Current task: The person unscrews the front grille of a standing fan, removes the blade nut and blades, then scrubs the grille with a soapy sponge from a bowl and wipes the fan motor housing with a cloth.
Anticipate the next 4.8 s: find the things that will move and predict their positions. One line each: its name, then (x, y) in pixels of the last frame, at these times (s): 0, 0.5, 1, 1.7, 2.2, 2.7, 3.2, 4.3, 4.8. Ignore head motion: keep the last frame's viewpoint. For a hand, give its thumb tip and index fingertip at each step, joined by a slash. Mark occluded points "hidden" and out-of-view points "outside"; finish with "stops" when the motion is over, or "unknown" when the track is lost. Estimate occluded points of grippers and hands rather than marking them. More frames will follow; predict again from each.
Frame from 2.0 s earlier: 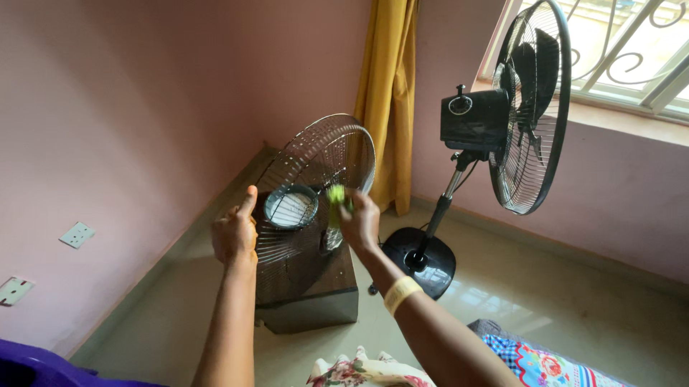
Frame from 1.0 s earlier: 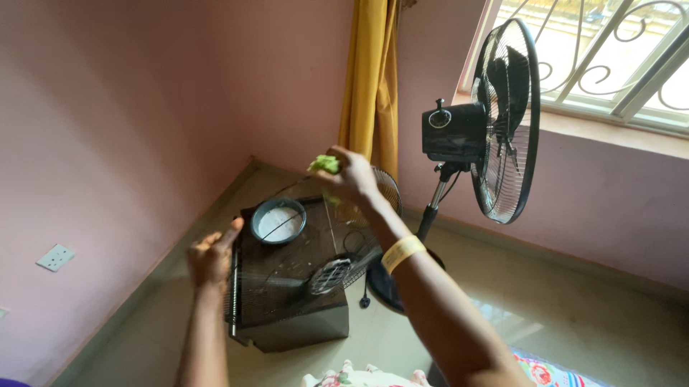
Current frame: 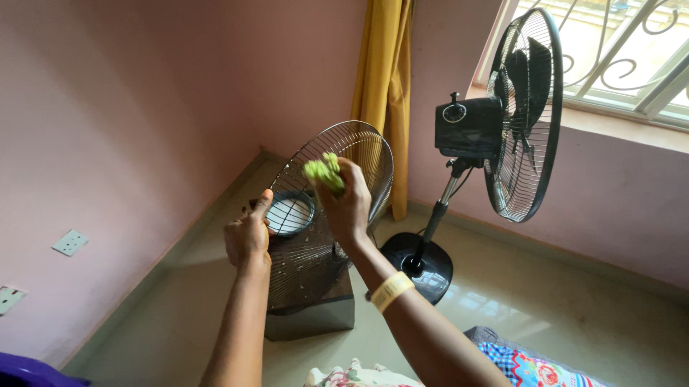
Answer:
round wire fan grille: (321, 220) (306, 226) (301, 239) (307, 241) (310, 238) (309, 214) (310, 213) (308, 219) (309, 225)
green mesh sponge: (324, 172) (298, 165) (307, 179) (315, 186) (335, 180) (298, 199) (302, 194) (336, 151) (346, 138)
left hand: (270, 190)/(269, 217) (271, 195)/(268, 228) (283, 201)/(266, 226) (286, 203)/(276, 234) (276, 198)/(267, 225) (257, 192)/(257, 229) (259, 191)/(259, 230) (265, 193)/(259, 233) (279, 196)/(263, 233)
right hand: (321, 182)/(336, 165) (298, 179)/(304, 163) (297, 193)/(289, 179) (322, 209)/(320, 183) (332, 201)/(339, 181) (294, 226)/(304, 191) (301, 213)/(308, 189) (336, 168)/(339, 149) (341, 149)/(345, 133)

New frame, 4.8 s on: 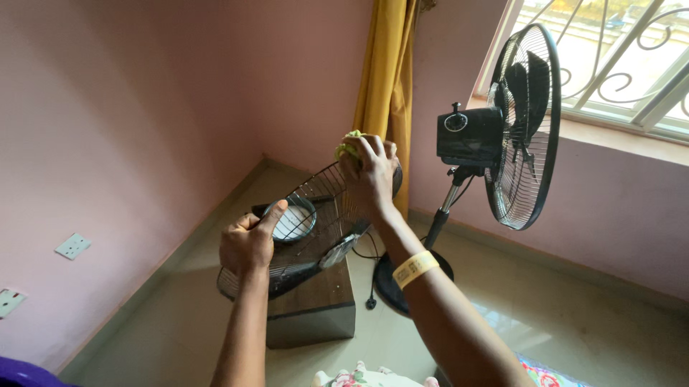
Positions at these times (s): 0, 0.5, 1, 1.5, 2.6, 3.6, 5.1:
round wire fan grille: (312, 231) (312, 251) (306, 258) (310, 258) (310, 233) (305, 225) (301, 248)
green mesh sponge: (350, 146) (326, 180) (346, 170) (332, 198) (304, 196) (323, 208) (363, 166)
left hand: (283, 202)/(267, 239) (297, 215)/(283, 229) (307, 202)/(292, 219) (301, 207)/(286, 221) (257, 203)/(264, 230) (250, 200)/(256, 228) (274, 217)/(256, 248)
right hand: (345, 157)/(349, 142) (315, 176)/(326, 189) (338, 165)/(349, 165) (330, 209)/(339, 189) (304, 215)/(314, 203) (316, 214)/(327, 203) (350, 163)/(352, 164)

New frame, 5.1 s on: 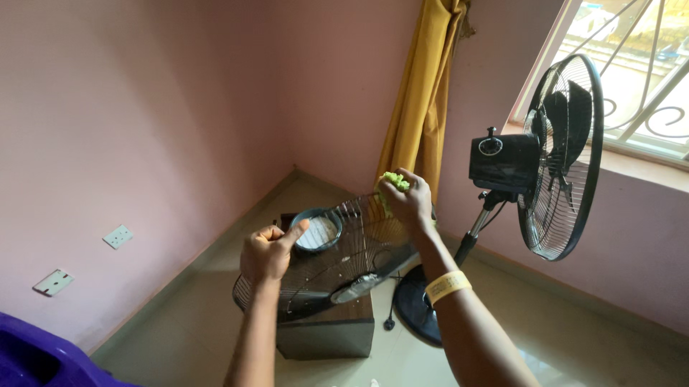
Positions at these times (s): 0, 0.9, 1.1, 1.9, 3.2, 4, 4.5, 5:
round wire fan grille: (328, 258) (335, 266) (336, 254) (336, 255) (340, 250) (337, 246) (334, 249) (331, 249)
green mesh sponge: (394, 183) (322, 206) (340, 235) (372, 241) (371, 215) (377, 232) (366, 203) (360, 199)
left hand: (305, 225)/(286, 253) (311, 227)/(310, 230) (308, 213)/(306, 234) (310, 216)/(312, 243) (312, 213)/(313, 241) (312, 208)/(315, 234) (321, 217)/(314, 242) (321, 218)/(314, 243)
right hand: (382, 179)/(384, 181) (324, 241)/(322, 213) (345, 257)/(335, 238) (363, 263)/(371, 228) (376, 220)/(384, 211) (370, 243)/(379, 232) (368, 215)/(378, 199) (363, 212)/(373, 194)

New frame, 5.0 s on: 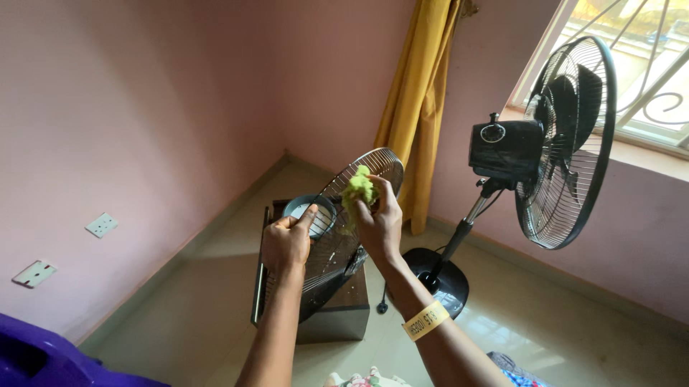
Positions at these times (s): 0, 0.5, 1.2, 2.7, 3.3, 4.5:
round wire fan grille: (328, 240) (319, 266) (303, 294) (304, 317) (310, 296) (310, 296)
green mesh sponge: (358, 188) (385, 207) (360, 274) (315, 313) (321, 305) (321, 305)
left hand: (317, 207)/(310, 233) (338, 253)/(313, 256) (321, 334)/(301, 329) (296, 326)/(285, 315) (327, 299)/(318, 278) outside
right hand: (360, 201)/(370, 182) (387, 208)/(390, 202) (363, 275)/(371, 269) (325, 337)/(325, 313) (365, 326)/(379, 297) outside

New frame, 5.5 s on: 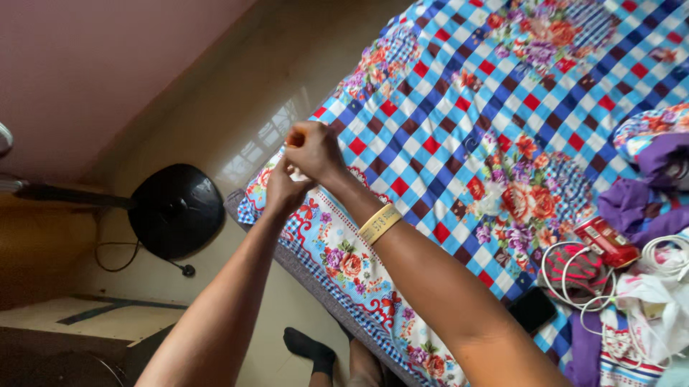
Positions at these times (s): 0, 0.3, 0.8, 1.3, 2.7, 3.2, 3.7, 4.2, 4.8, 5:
black standing fan: (27, 189) (27, 189) (27, 189) (27, 189) outside outside outside outside outside outside
beige and pink cloth: (299, 172) (254, 156) outside outside outside outside outside outside outside outside
left hand: (320, 179)/(299, 153) (244, 169)/(233, 160) (97, 135)/(88, 107) outside/(1, 222) outside outside outside outside outside outside
right hand: (284, 143)/(289, 140) (218, 96)/(221, 94) outside outside outside outside outside outside outside outside

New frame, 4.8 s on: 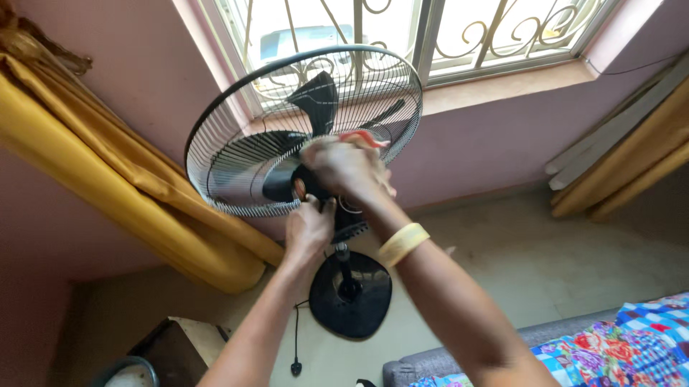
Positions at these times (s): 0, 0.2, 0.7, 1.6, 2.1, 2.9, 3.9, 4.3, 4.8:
beige and pink cloth: (353, 158) (347, 162) (326, 174) (345, 175) (343, 170) (337, 180) (330, 194) (337, 194) (330, 204)
left hand: (331, 200)/(321, 211) (324, 204)/(317, 209) (288, 200)/(290, 190) (325, 196)/(322, 182) (303, 201)/(314, 190) (307, 213)/(314, 206) (330, 218)/(318, 195) (337, 212)/(332, 201) (319, 220)/(314, 201)
right hand: (323, 168)/(330, 163) (313, 175)/(318, 164) (325, 171)/(325, 158) (324, 191)/(332, 174) (297, 209)/(308, 197) (326, 194)/(327, 186) (343, 216)/(342, 209) (336, 223)/(344, 204) (336, 227)/(335, 200)

